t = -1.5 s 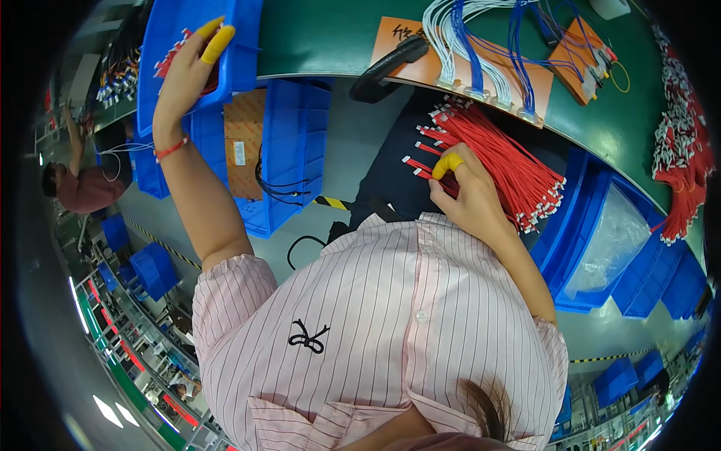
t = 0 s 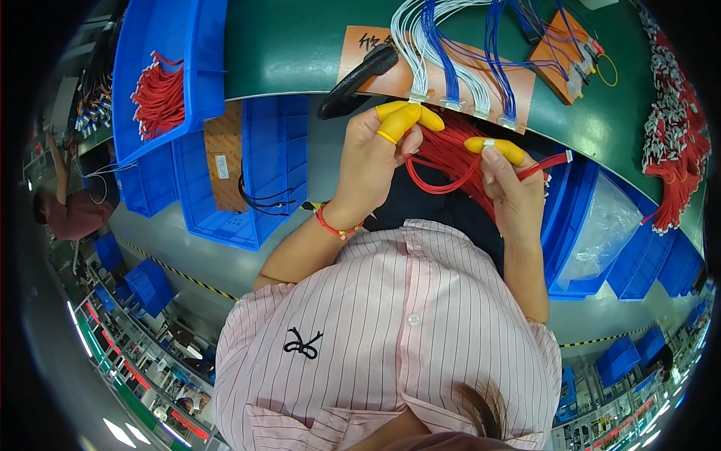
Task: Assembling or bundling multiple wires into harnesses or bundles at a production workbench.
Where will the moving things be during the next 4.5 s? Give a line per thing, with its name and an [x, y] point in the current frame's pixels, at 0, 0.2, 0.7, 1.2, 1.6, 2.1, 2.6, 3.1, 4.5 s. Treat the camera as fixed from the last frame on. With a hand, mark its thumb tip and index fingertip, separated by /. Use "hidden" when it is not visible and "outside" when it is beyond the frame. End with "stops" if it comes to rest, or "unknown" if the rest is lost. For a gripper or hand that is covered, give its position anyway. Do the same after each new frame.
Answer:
red wire with white connectors: [437, 189] [444, 188] [444, 194] [450, 191] [452, 190] [434, 209] [426, 221] [416, 235] [383, 202]
red wire with white connectors: [535, 168] [545, 165] [549, 164] [537, 151] [519, 143] [464, 146] [434, 150] [452, 187] [442, 191]
left hand: [409, 110]/[431, 123] [407, 108]/[430, 118] [406, 110]/[432, 120] [412, 105]/[435, 116] [419, 103]/[447, 122] [446, 144]/[466, 135] [428, 138]/[447, 123] [417, 149]/[449, 153] [372, 115]/[404, 128]
right hand: [490, 149]/[474, 142] [505, 139]/[487, 134] [513, 135]/[497, 140] [512, 147]/[494, 137] [511, 147]/[487, 141] [473, 164]/[457, 171] [436, 166]/[445, 147] [461, 197]/[459, 227] [511, 135]/[480, 134]

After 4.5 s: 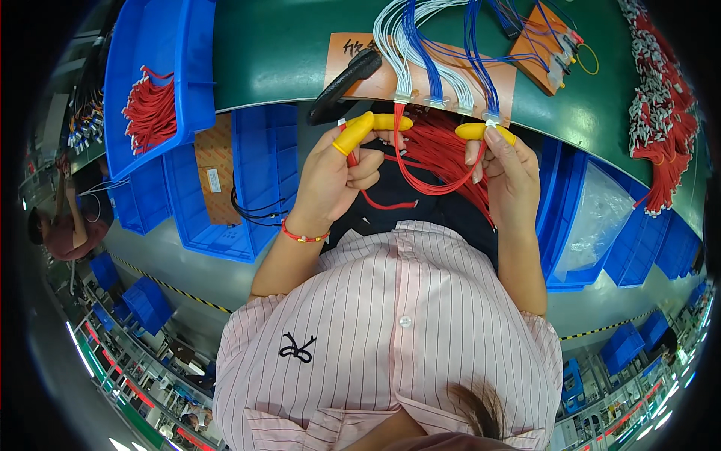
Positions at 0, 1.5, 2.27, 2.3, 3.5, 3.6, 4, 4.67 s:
red wire with white connectors: [375, 204] [394, 174] [398, 180] [399, 180] [380, 185] [380, 186] [395, 179] hidden
red wire with white connectors: hidden hidden [434, 169] [436, 169] [444, 195] [443, 195] [447, 190] [428, 258]
left hand: [360, 120]/[392, 130] [396, 115]/[419, 142] [396, 119]/[421, 126] [396, 118]/[420, 125] [367, 123]/[398, 125] [363, 122]/[394, 123] [395, 109]/[423, 117] [399, 164]/[420, 187]
right hand: [496, 130]/[467, 132] [419, 168]/[424, 158] [470, 180]/[464, 165] [480, 179]/[474, 165] [504, 129]/[478, 130] [505, 129]/[479, 129] [453, 148]/[453, 141] [451, 157]/[450, 148]

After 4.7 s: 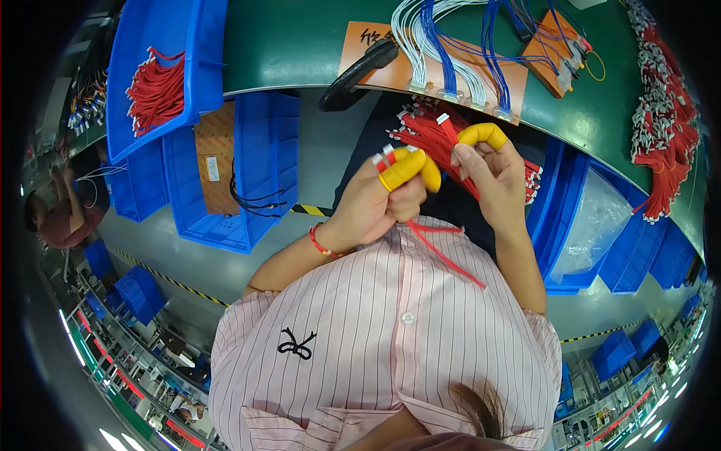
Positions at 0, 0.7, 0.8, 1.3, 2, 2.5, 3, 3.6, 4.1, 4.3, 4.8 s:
red wire with white connectors: [462, 160] [451, 174] [439, 174] [446, 173] [448, 176] [460, 176] hidden hidden hidden hidden hidden
red wire with white connectors: hidden hidden hidden hidden hidden hidden [463, 165] [457, 168] [433, 179] [437, 174] [442, 176]
small bunch of red wires: [415, 227] [401, 160] [401, 160] [404, 169] [387, 177] [410, 160] [423, 238] [404, 164] [405, 162] stops
left hand: [410, 154]/[429, 179] [408, 104]/[425, 116] [409, 105]/[425, 114] [395, 101]/[422, 102] [383, 113]/[413, 108] [407, 96]/[427, 120] [414, 154]/[424, 181] [405, 106]/[423, 114] [410, 99]/[422, 106] stops
right hand: [460, 151]/[459, 142] [510, 167]/[499, 156] [490, 158]/[477, 146] [506, 132]/[487, 124] [507, 132]/[487, 126] [446, 127]/[453, 119] [461, 150]/[463, 142] [523, 175]/[513, 160] [487, 138]/[471, 131] [503, 132]/[487, 125] [506, 130]/[495, 128]

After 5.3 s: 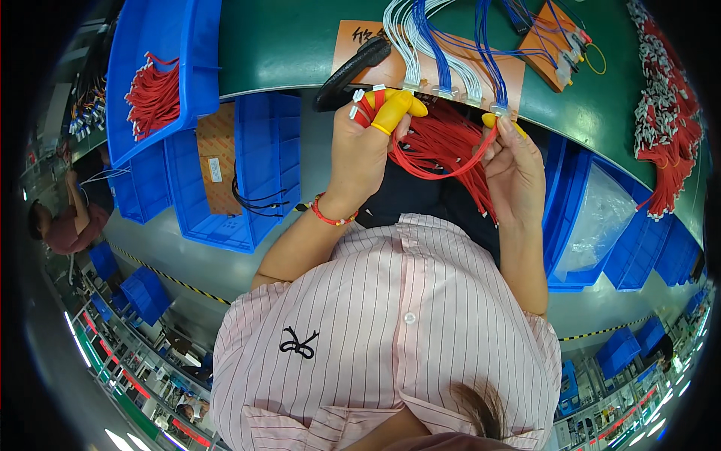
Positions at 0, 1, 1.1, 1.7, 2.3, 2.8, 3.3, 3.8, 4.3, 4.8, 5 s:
red wire with white connectors: [442, 177] [451, 183] [461, 198] hidden hidden hidden hidden hidden hidden hidden hidden
red wire with white connectors: hidden hidden [450, 130] [461, 153] [461, 155] [445, 177] [450, 180] [450, 186] [451, 177] [457, 232] hidden
red wire with white connectors: hidden hidden hidden hidden hidden hidden hidden hidden hidden [444, 133] [461, 169]
small bunch of red wires: [399, 157] [405, 160] [412, 180] [415, 203] [399, 164] [406, 162] [387, 177] [388, 176] [400, 167] [420, 236] [411, 217]
left hand: [402, 98]/[418, 108] [409, 102]/[427, 122] [415, 132]/[427, 167] [418, 145]/[438, 145] [405, 105]/[422, 108] [403, 95]/[427, 100] [379, 110]/[411, 116] [380, 110]/[413, 111] [405, 97]/[431, 103] [421, 168]/[414, 210] [415, 161]/[430, 173]
right hand: [510, 125]/[494, 118] [434, 141]/[445, 133] [447, 143]/[458, 136] [453, 153]/[465, 145] [531, 167]/[520, 149] [502, 132]/[471, 128] [508, 123]/[477, 123] [513, 121]/[480, 112] [444, 123]/[451, 113] [453, 135]/[454, 131] [455, 154]/[459, 149]

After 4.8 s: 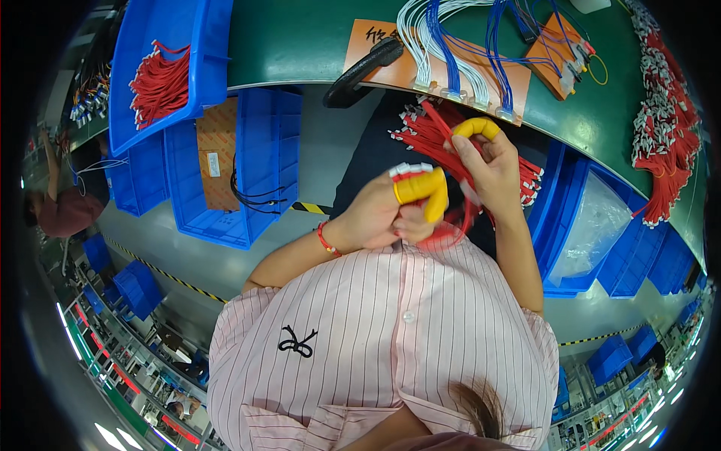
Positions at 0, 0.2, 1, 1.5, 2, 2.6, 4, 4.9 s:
red wire with white connectors: [448, 135] [464, 171] [444, 185] [444, 171] [444, 175] [454, 175] hidden hidden
red wire with white connectors: hidden hidden hidden hidden hidden hidden [461, 158] [451, 175]
small bunch of red wires: [422, 235] [414, 216] [404, 161] [402, 166] [394, 173] [400, 168] stops
left hand: [426, 168]/[418, 208] [421, 160]/[434, 173] [415, 108]/[426, 108] [405, 102]/[427, 102] [384, 103]/[415, 108] [400, 97]/[429, 106] [409, 104]/[427, 113] [406, 98]/[427, 103]
right hand: [457, 138]/[458, 133] [459, 156]/[463, 151] [489, 178]/[482, 164] [510, 133]/[496, 123] [513, 130]/[499, 127] [491, 135]/[482, 126] [520, 174]/[512, 161] [504, 132]/[490, 126]

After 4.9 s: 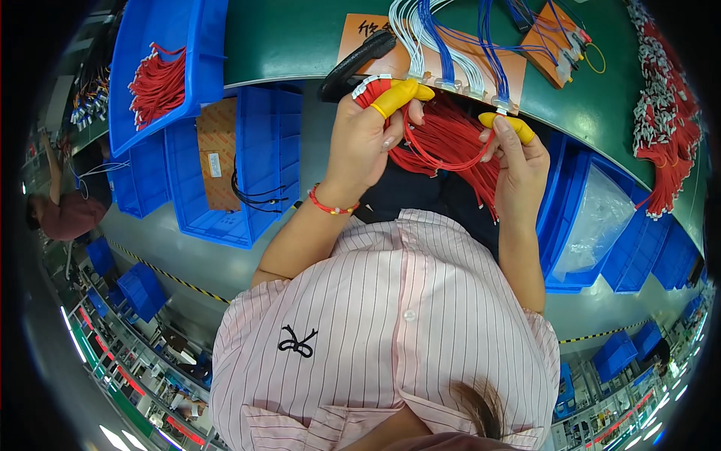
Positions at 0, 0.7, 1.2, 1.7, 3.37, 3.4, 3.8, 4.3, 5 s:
red wire with white connectors: hidden hidden hidden [465, 151] [437, 160] [437, 161] [439, 155] [442, 161] [447, 165]
small bunch of red wires: [400, 158] [398, 164] [405, 154] [411, 193] [404, 158] [404, 158] [394, 167] stops
left hand: [400, 90]/[422, 95] [399, 90]/[427, 101] [402, 88]/[428, 105] [427, 154]/[435, 152] [403, 89]/[426, 95] [403, 89]/[427, 96] [387, 95]/[416, 99] [388, 100]/[413, 102] [383, 95]/[410, 98]
right hand: [502, 122]/[487, 116] [499, 128]/[485, 116] [446, 116]/[450, 111] [468, 138]/[466, 132] [494, 136]/[475, 127] [496, 133]/[477, 124] [506, 121]/[489, 112] [509, 119]/[491, 115] [502, 133]/[488, 125]

